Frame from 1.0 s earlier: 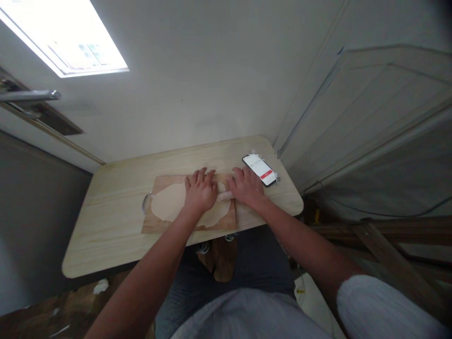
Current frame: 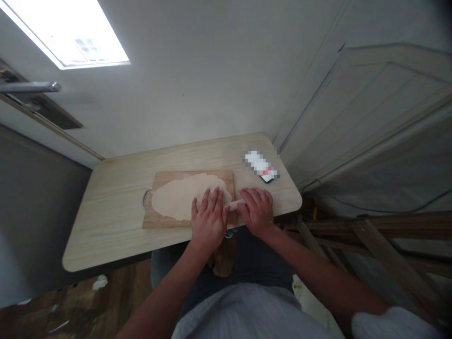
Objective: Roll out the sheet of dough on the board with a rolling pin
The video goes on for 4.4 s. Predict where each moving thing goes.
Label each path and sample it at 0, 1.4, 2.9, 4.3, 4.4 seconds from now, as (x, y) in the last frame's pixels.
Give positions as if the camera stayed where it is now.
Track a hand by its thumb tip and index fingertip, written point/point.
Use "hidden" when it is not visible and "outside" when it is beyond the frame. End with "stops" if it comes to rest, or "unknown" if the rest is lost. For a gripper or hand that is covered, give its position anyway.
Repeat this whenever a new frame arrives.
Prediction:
wooden rolling pin: (231, 207) (222, 215) (237, 196) (209, 194) (211, 193)
wooden cutting board: (190, 198) (190, 198) (191, 198) (184, 218) (184, 221)
sheet of dough: (190, 197) (190, 197) (192, 195) (185, 213) (186, 216)
left hand: (227, 208)/(224, 191) (212, 211)/(212, 199) (238, 173)/(234, 170) (188, 187)/(188, 182) (194, 189)/(192, 181)
right hand: (240, 204)/(239, 192) (236, 225)/(238, 218) (243, 204)/(248, 203) (229, 197)/(227, 191) (226, 196)/(225, 191)

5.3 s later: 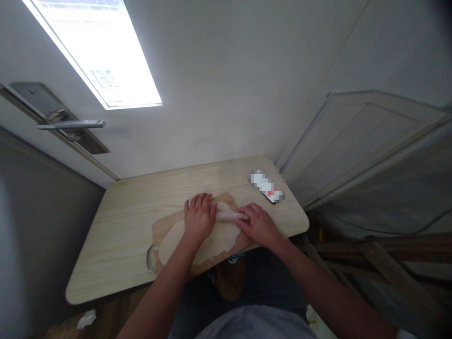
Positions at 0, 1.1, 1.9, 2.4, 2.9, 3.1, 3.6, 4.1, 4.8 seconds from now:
wooden rolling pin: (225, 216) (222, 206) (220, 201) (221, 199) (222, 213) (223, 214) (226, 209) (228, 206) (228, 211)
left hand: (214, 205)/(212, 197) (215, 193)/(212, 198) (216, 185)/(210, 193) (215, 180)/(210, 188) (218, 200)/(218, 193) (218, 200)/(219, 194) (222, 192)/(219, 194) (225, 187)/(219, 192) (199, 196)/(196, 194)
right hand: (236, 221)/(237, 213) (226, 197)/(228, 193) (223, 188)/(226, 192) (224, 184)/(228, 191) (232, 212)/(237, 207) (234, 214)/(239, 213) (238, 205)/(241, 209) (241, 199)/(243, 206) (236, 225)/(243, 225)

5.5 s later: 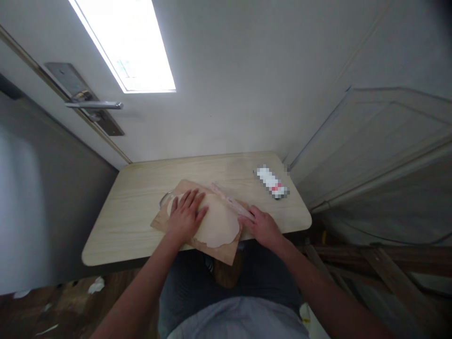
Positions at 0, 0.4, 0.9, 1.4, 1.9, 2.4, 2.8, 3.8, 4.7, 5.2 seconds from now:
wooden rolling pin: (234, 204) (227, 212) (223, 227) (228, 230) (229, 221) (227, 212) (226, 209) (231, 210) (226, 192) (226, 192)
left hand: (205, 209)/(204, 195) (198, 201)/(199, 190) (202, 218)/(201, 205) (213, 215)/(214, 203) (212, 210)/(212, 195) (214, 195)/(215, 184) (214, 191)/(215, 181) (212, 228)/(212, 211) (210, 189)/(209, 181) (210, 186)/(208, 176)
right hand: (240, 217)/(246, 220) (243, 226)/(244, 221) (239, 232)/(239, 225) (242, 225)/(248, 227) (240, 218)/(244, 212) (238, 200)/(241, 198) (237, 196)/(240, 194) (216, 210)/(220, 195) (214, 177)/(216, 169) (217, 175)/(219, 168)

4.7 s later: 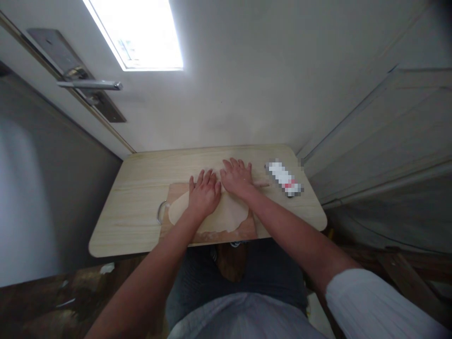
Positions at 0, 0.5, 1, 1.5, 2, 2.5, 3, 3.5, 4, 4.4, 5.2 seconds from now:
wooden rolling pin: (235, 187) (235, 187) (239, 200) (243, 220) (244, 222) (249, 231) (243, 228) (244, 220) (242, 210) (242, 203) (243, 208)
left hand: (219, 184)/(217, 175) (219, 180)/(216, 169) (221, 210)/(219, 192) (221, 242)/(222, 219) (222, 233)/(221, 218) (225, 245)/(223, 229) (231, 226)/(227, 220) (235, 207)/(231, 192) (239, 190)/(232, 180) (236, 179)/(227, 176) (233, 203)/(226, 192)
right hand: (223, 170)/(224, 161) (226, 168)/(228, 161) (225, 188)/(230, 176) (229, 220)/(234, 201) (235, 226)/(231, 214) (239, 235)/(236, 225) (255, 233)/(262, 225) (258, 220)/(263, 217) (258, 202)/(261, 207) (259, 193)/(261, 200) (256, 209)/(259, 205)

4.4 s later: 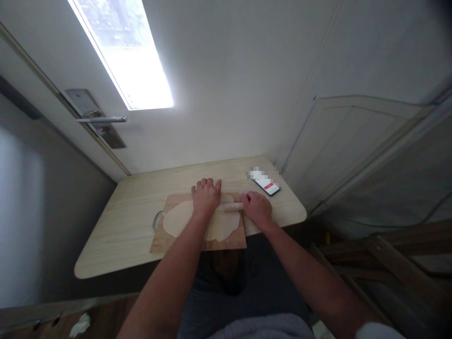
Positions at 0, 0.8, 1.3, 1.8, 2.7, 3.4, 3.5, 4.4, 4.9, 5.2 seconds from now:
wooden rolling pin: (230, 206) (230, 209) (229, 204) (227, 200) (227, 195) (227, 198) (228, 198) (234, 213) (233, 225) (233, 220)
left hand: (220, 183)/(214, 184) (219, 203)/(213, 197) (219, 192)/(215, 187) (219, 190)/(216, 189) (218, 178)/(214, 183) (219, 183)/(215, 184) (219, 184)/(216, 183) (223, 208)/(218, 196) (223, 228)/(216, 210) (223, 219)/(216, 203)
right hand: (243, 195)/(246, 202) (242, 209)/(245, 205) (240, 200)/(245, 200) (239, 191)/(244, 194) (238, 184)/(240, 187) (240, 188)/(243, 193) (240, 189)/(244, 195) (245, 216)/(246, 208) (245, 234)/(248, 219) (244, 224)/(247, 213)

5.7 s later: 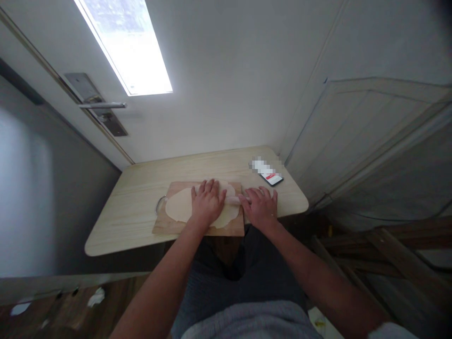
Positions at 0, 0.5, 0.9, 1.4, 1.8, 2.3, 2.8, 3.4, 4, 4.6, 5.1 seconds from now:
wooden rolling pin: (232, 200) (232, 194) (232, 191) (232, 188) (231, 186) (230, 185) (230, 183) (229, 184) (230, 187) (230, 195) (232, 205)
left hand: (225, 192)/(220, 182) (226, 181)/(222, 174) (226, 178)/(223, 172) (226, 174)/(224, 170) (225, 171)/(223, 170) (223, 170)/(222, 169) (223, 165)/(220, 168) (224, 165)/(220, 168) (224, 171)/(221, 173) (224, 183)/(221, 176) (224, 203)/(220, 192)
right hand: (241, 197)/(245, 193) (241, 185)/(244, 184) (241, 181)/(243, 178) (242, 176)/(243, 176) (243, 173)/(244, 177) (243, 170)/(244, 174) (243, 171)/(243, 173) (242, 170)/(243, 173) (242, 174)/(244, 180) (240, 187)/(243, 188) (239, 211)/(243, 198)

